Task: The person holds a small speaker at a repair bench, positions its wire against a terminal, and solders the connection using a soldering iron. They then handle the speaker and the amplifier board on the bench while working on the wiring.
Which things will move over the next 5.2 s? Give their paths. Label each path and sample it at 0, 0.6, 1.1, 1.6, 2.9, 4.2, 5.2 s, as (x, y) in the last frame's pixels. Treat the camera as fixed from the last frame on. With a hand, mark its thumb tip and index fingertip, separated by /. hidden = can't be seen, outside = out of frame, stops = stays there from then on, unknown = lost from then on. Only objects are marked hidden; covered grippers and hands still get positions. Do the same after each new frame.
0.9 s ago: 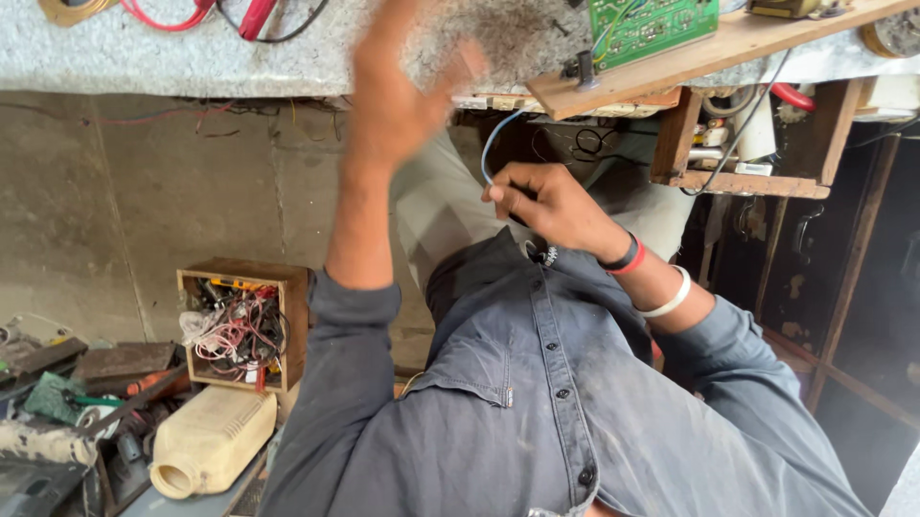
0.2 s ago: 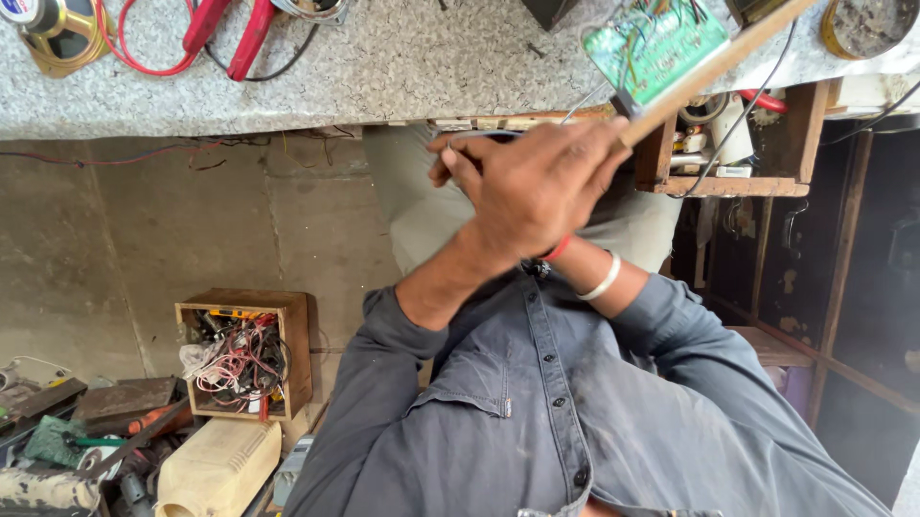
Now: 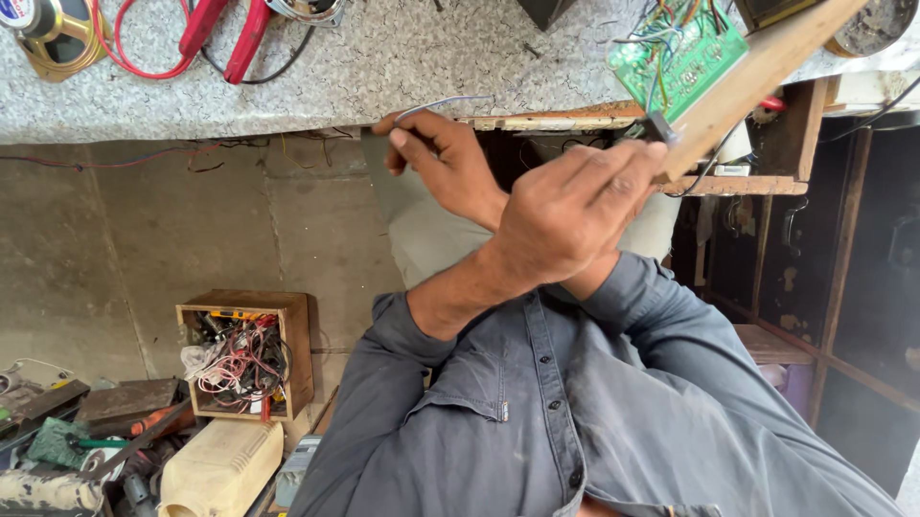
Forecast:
wooden panel with green amplifier board: (740, 79) (708, 82) (623, 137) (671, 20) (695, 62) (695, 45) (695, 45)
blue-grey wire: (431, 103) (481, 120) (485, 143) (482, 143) outside (792, 5) outside
left hand: (643, 182)/(651, 141) (586, 173)/(603, 135) (593, 166)/(590, 138) (586, 164)/(582, 135) (619, 141)/(616, 105) outside (686, 53)/outside
right hand: (399, 140)/(383, 133) (476, 206)/(448, 158) (556, 97)/(515, 81) (508, 119)/(516, 104) outside outside outside/(719, 1)

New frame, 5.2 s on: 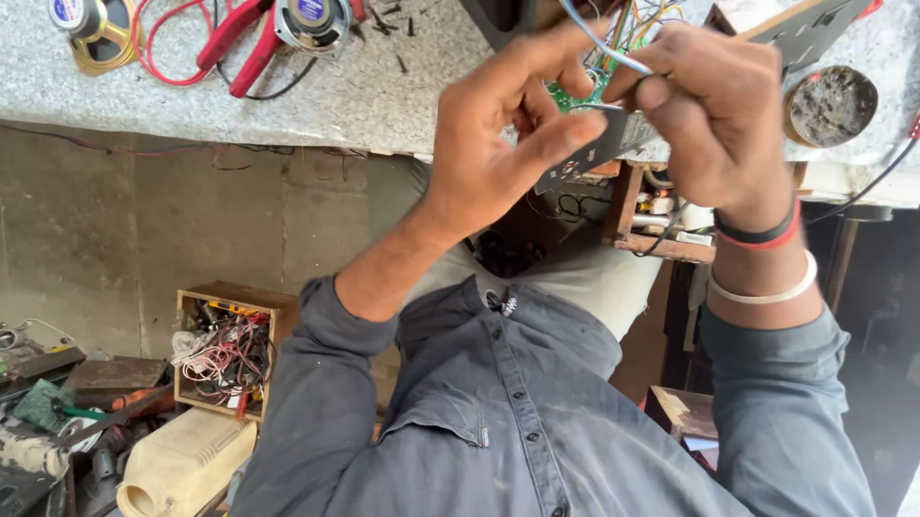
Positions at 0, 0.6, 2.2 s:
blue-grey wire: (609, 52) outside hidden
left hand: (587, 131)/(587, 55) (692, 31)/(696, 2) (468, 107)/(464, 49)
right hand: (661, 78)/(637, 87) (703, 38)/outside unknown

